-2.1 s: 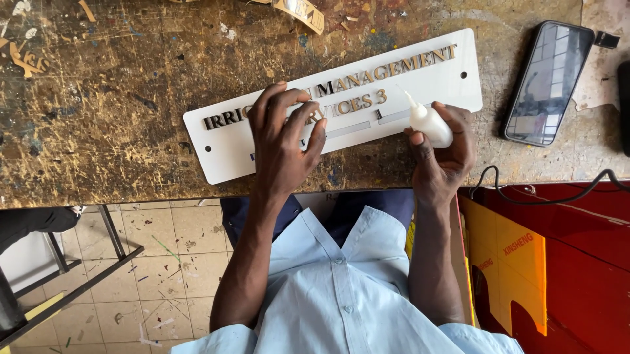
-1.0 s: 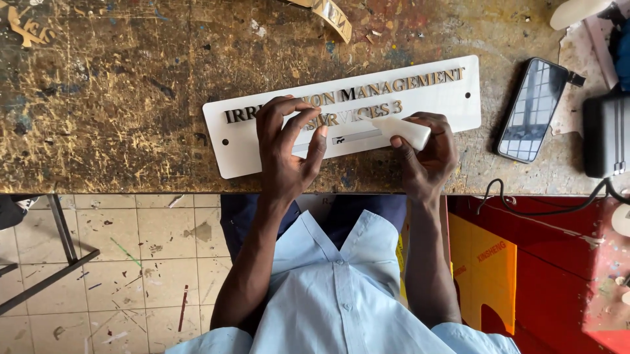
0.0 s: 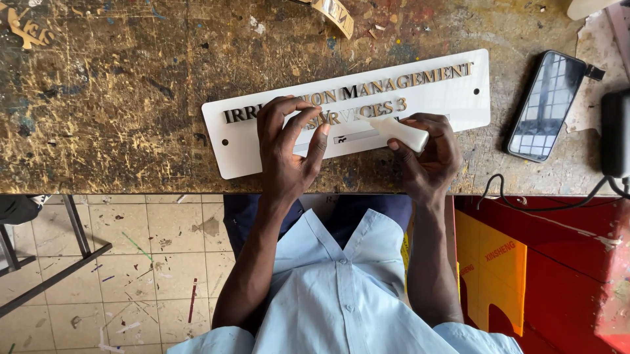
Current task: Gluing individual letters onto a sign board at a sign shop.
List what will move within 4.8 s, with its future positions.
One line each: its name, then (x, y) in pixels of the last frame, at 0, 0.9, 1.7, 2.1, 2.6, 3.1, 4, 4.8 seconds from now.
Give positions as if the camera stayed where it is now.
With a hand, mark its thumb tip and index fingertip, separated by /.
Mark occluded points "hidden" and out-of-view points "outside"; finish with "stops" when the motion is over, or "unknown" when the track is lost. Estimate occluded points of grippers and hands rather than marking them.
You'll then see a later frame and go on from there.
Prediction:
white glue bottle: (401, 133) (407, 137) (408, 133) (410, 132) (443, 123) (452, 119) (457, 123) (458, 123)
gold letter V: (324, 117) (323, 117) (326, 117) (327, 117) (345, 116) (355, 113) stops
left hand: (325, 126)/(321, 112) (325, 125)/(321, 111) (326, 125)/(322, 111) (328, 126)/(323, 111) (347, 125)/(345, 115) (347, 122)/(344, 111) (346, 122)/(343, 113) (342, 123)/(344, 109)
right hand: (390, 140)/(409, 124) (398, 141)/(415, 129) (399, 137)/(416, 126) (399, 136)/(418, 123) (437, 128)/(453, 115) (451, 126)/(466, 116) (446, 128)/(474, 121) (447, 129)/(474, 122)

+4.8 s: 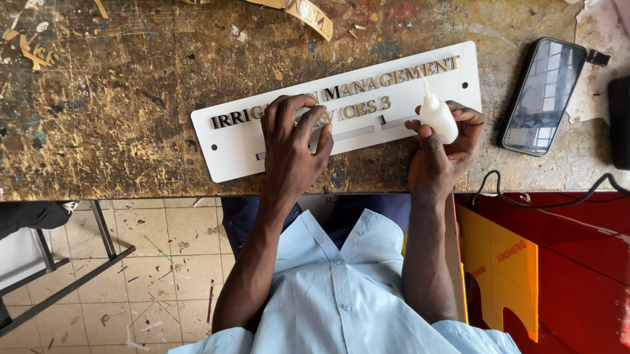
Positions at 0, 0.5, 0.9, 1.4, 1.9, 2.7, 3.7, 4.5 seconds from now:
gold letter I: (341, 113) (341, 113) (341, 113) (341, 113) (341, 113) (342, 113) (325, 138) hidden
left hand: (324, 125)/(324, 111) (324, 124)/(325, 112) (324, 123)/(324, 113) (325, 124)/(326, 113) (323, 126)/(326, 111) (344, 132)/(345, 118) (324, 144)/(327, 135) (339, 140)/(350, 133)
right hand: (427, 126)/(456, 117) (428, 126)/(455, 118) (427, 127)/(455, 118) (428, 127)/(456, 118) (428, 127)/(456, 118) (431, 125)/(457, 116) (435, 127)/(460, 114) (413, 131)/(432, 110)

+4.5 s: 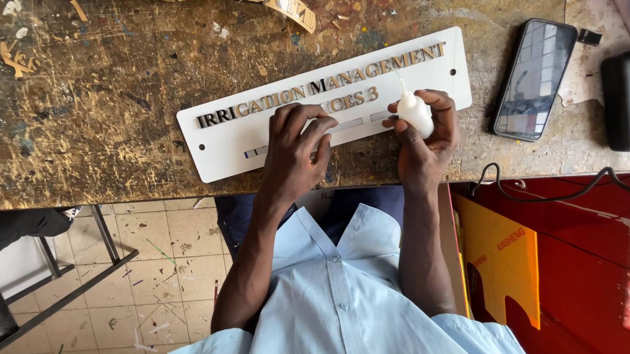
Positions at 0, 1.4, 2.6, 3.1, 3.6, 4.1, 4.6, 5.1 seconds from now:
left hand: (326, 134)/(336, 126) (307, 135)/(313, 130) (324, 117)/(323, 105) (318, 121)/(323, 108) (321, 118)/(327, 106) (322, 117)/(327, 109) (322, 117)/(326, 109) (317, 124)/(319, 110)

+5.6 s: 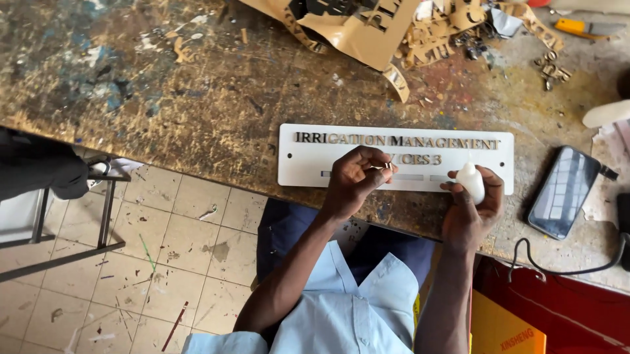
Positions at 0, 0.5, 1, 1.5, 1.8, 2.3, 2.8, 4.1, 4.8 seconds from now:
white glue bottle: (471, 183) (468, 183) (468, 182) (469, 183) (470, 183) (480, 185) (578, 165) (503, 171) (480, 178)
gold letter I: (387, 166) (355, 143) (361, 146) (370, 154) (380, 155) (428, 180) hidden hidden hidden
left hand: (388, 173)/(387, 160) (353, 149)/(361, 132) (360, 153)/(364, 139) (366, 157)/(372, 142) (379, 161)/(381, 145) (422, 185)/(427, 171) (521, 174)/(528, 167) (379, 148)/(388, 139) (408, 163)/(410, 155)
right hand: (457, 182)/(477, 172) (454, 182)/(475, 170) (455, 182)/(474, 169) (457, 181)/(474, 170) (456, 183)/(474, 171) (468, 186)/(484, 172) (569, 162)/(588, 151) (491, 172)/(514, 155) (470, 180)/(486, 173)

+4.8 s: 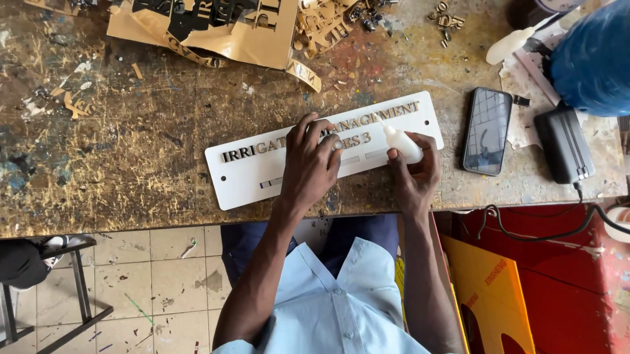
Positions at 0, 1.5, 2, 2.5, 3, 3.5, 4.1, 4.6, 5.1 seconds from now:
white glue bottle: (403, 145) (383, 163) stops
gold letter C: (339, 144) (322, 149) stops
left hand: (337, 149)/(336, 141) (325, 154)/(323, 143) stops
right hand: (394, 150)/(408, 138) (373, 165)/(386, 155) stops

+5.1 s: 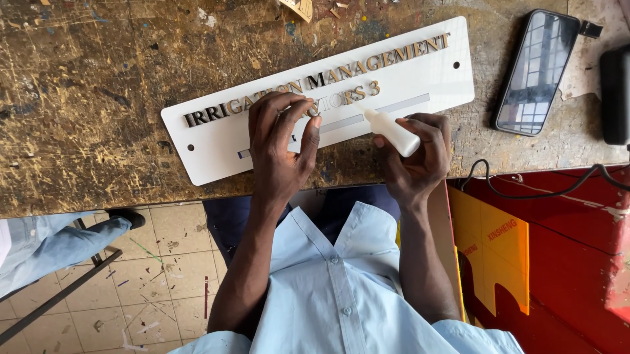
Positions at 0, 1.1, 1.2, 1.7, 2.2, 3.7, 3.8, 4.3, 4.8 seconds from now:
white glue bottle: (395, 133) (409, 135) (425, 134) (440, 131) (441, 130) (439, 128) (439, 128) (440, 128) (412, 114)
gold letter C: (314, 109) (340, 99) (341, 98) (343, 96) (342, 95) (342, 94) (342, 94) (345, 94) (351, 96)
left hand: (315, 119)/(313, 100) (337, 108)/(334, 96) (338, 108)/(336, 97) (339, 104)/(338, 93) (334, 109)/(337, 94) (333, 107)/(338, 94) (333, 107)/(338, 94) (333, 109)/(337, 91) (319, 127)/(313, 98)
right hand: (380, 135)/(401, 123) (394, 137)/(414, 127) (413, 137)/(430, 124) (430, 138)/(449, 122) (431, 139)/(451, 122) (431, 137)/(452, 124) (431, 138)/(452, 124) (432, 137)/(453, 123) (405, 124)/(418, 96)

